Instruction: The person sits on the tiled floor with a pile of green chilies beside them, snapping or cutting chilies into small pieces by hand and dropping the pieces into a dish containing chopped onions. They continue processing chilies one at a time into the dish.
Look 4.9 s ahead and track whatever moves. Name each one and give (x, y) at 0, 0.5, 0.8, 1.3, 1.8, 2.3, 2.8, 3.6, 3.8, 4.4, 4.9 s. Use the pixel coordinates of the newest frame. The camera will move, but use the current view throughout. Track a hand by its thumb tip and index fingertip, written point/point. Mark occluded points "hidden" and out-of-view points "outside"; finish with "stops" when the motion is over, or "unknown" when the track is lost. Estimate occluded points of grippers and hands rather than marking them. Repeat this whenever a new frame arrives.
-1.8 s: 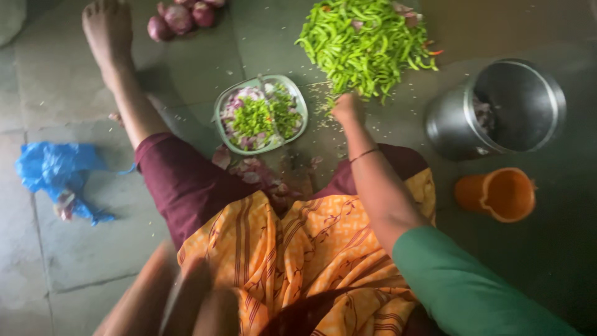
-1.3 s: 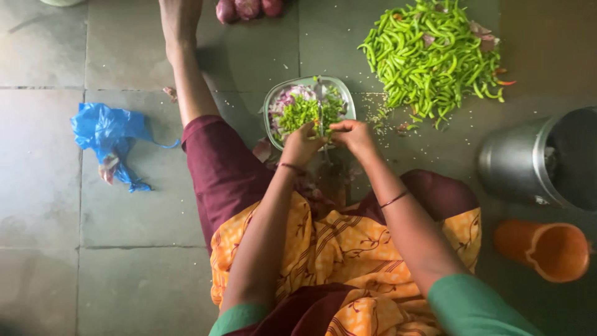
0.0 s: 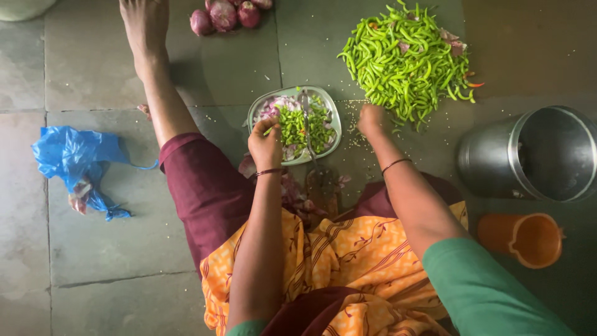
green chili: hidden hidden hidden hidden (309, 136) (303, 124) (303, 133) hidden hidden hidden hidden
small bunch of green chilies: hidden hidden hidden hidden hidden hidden hidden (358, 103) (330, 125) (309, 136) (306, 141)
left hand: (278, 119)/(277, 114) (274, 118)/(272, 115) (274, 120)/(273, 116) (278, 118)/(278, 116) (310, 136)/(308, 130) (296, 129)/(294, 117) (296, 132)/(294, 126) (295, 126)/(294, 122) (315, 134)/(311, 121) (309, 138)/(307, 132) (309, 138)/(306, 136)
right hand: (362, 118)/(360, 114) (357, 128)/(354, 125) (367, 109)/(366, 109) (373, 126)/(379, 113) (311, 129)/(307, 124) (305, 119)/(303, 114) (297, 127)/(298, 124) (351, 107)/(357, 102) (335, 123)/(336, 118) (309, 132)/(303, 124) (303, 137)/(300, 129)

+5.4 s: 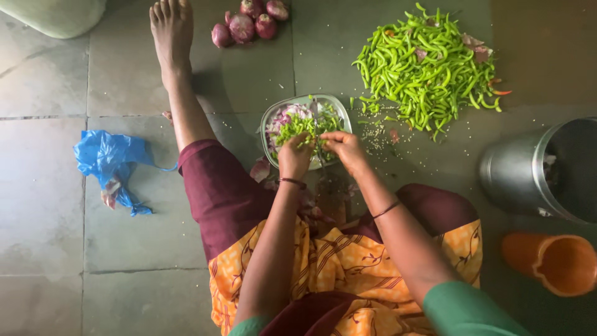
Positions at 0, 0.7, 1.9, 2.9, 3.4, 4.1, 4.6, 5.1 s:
small bunch of green chilies: hidden hidden hidden hidden hidden (365, 97) (324, 145) (322, 148)
left hand: (315, 139)/(310, 127) (320, 136)/(316, 125) (318, 149)/(318, 143) (319, 137)/(316, 133) (296, 129)/(295, 121) (325, 134)/(321, 133) (323, 139)/(323, 135) (321, 145)/(320, 141)
right hand: (318, 134)/(312, 126) (317, 134)/(312, 123) (316, 146)/(314, 142) (312, 128)/(312, 126) (360, 92)/(355, 88) (358, 98)/(368, 93) (323, 140)/(319, 134) (318, 139)/(317, 136)

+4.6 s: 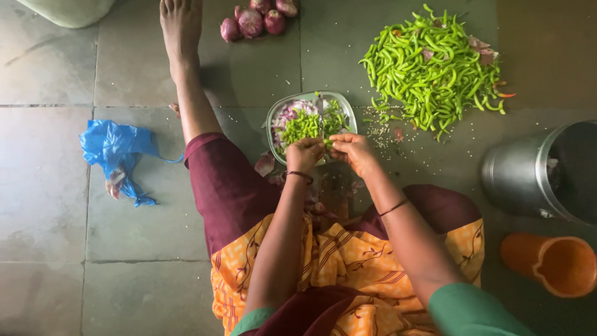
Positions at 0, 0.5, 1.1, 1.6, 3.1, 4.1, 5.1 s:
small bunch of green chilies: hidden hidden hidden hidden (393, 108) (334, 139) (327, 147)
left hand: (327, 137)/(327, 133) (325, 143)/(324, 139) (324, 144)/(321, 139) (325, 145)/(321, 140) (310, 126)/(310, 122) (333, 138)/(334, 135) (326, 145)/(325, 139)
right hand: (327, 138)/(323, 131) (322, 137)/(321, 133) (319, 136)/(319, 132) (317, 140)/(317, 136) (393, 107)/(393, 103) (334, 136)/(331, 131) (322, 141)/(320, 134)

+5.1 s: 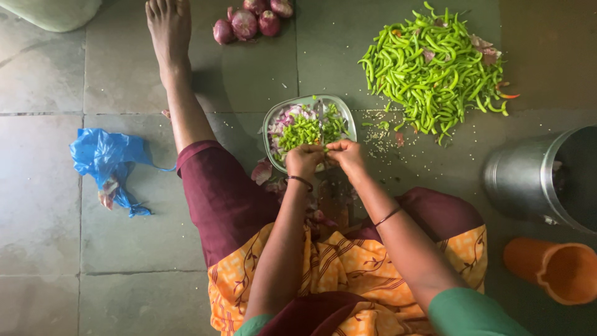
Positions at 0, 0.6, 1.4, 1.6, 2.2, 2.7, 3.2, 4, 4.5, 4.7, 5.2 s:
green chili: hidden hidden hidden hidden hidden (333, 125) (327, 143) (320, 130) hidden hidden hidden
left hand: (325, 148)/(323, 142) (324, 141)/(323, 137) (325, 138)/(322, 132) (323, 141)/(320, 137) (294, 125)/(289, 117) (295, 124)/(294, 119) (331, 140)/(328, 133) (315, 130)/(310, 121) (317, 124)/(311, 107) (308, 122)/(301, 106) (296, 121)/(297, 116)
right hand: (320, 144)/(318, 137) (316, 139)/(313, 134) (317, 138)/(313, 133) (316, 138)/(315, 135) (362, 113)/(359, 107) (335, 124)/(326, 118) (323, 136)/(320, 133) (316, 125)/(316, 118) (344, 121)/(344, 115) (332, 124)/(333, 119) (404, 100)/(404, 103)

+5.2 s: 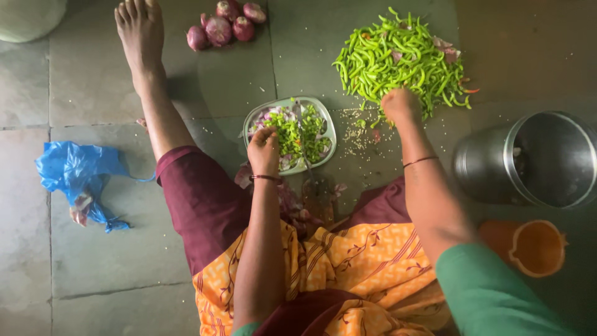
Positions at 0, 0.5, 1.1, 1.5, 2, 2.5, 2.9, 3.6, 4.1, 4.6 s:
green chili: hidden hidden (328, 133) (315, 141) (322, 139) (304, 143) (298, 146) hidden hidden hidden
left hand: (276, 124)/(276, 119) (275, 126)/(275, 121) (295, 135)/(295, 129) (297, 141)/(296, 137) (289, 136)/(290, 134) (294, 138)/(295, 136) (302, 143)/(300, 141) (288, 132)/(282, 119) (291, 122)/(290, 115) (316, 129)/(314, 126)
right hand: (377, 100)/(377, 103) (362, 117)/(357, 114) (326, 123)/(324, 120) (311, 133)/(310, 129) (317, 130)/(317, 126) (311, 142)/(311, 136) (295, 144)/(293, 140) (307, 124)/(305, 118) (362, 93)/(360, 81) (313, 130)/(312, 126)

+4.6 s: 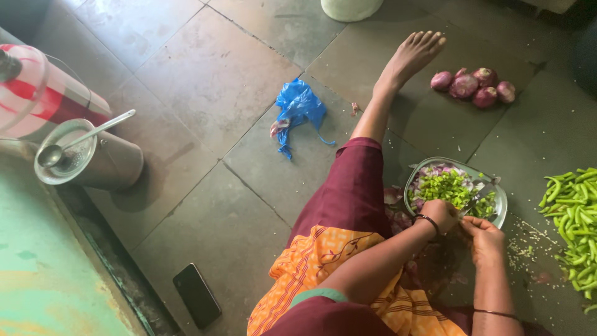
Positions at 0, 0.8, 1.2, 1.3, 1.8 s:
pale chili seeds and scraps: (525, 250) (525, 250) (501, 260) (495, 262) (469, 272)
left hand: (466, 214)/(466, 210) (425, 176)/(426, 174) stops
right hand: (459, 213)/(461, 209) (560, 274)/(556, 274) (526, 225)/(539, 220) (515, 221)/(525, 215) (495, 264)/(493, 258)

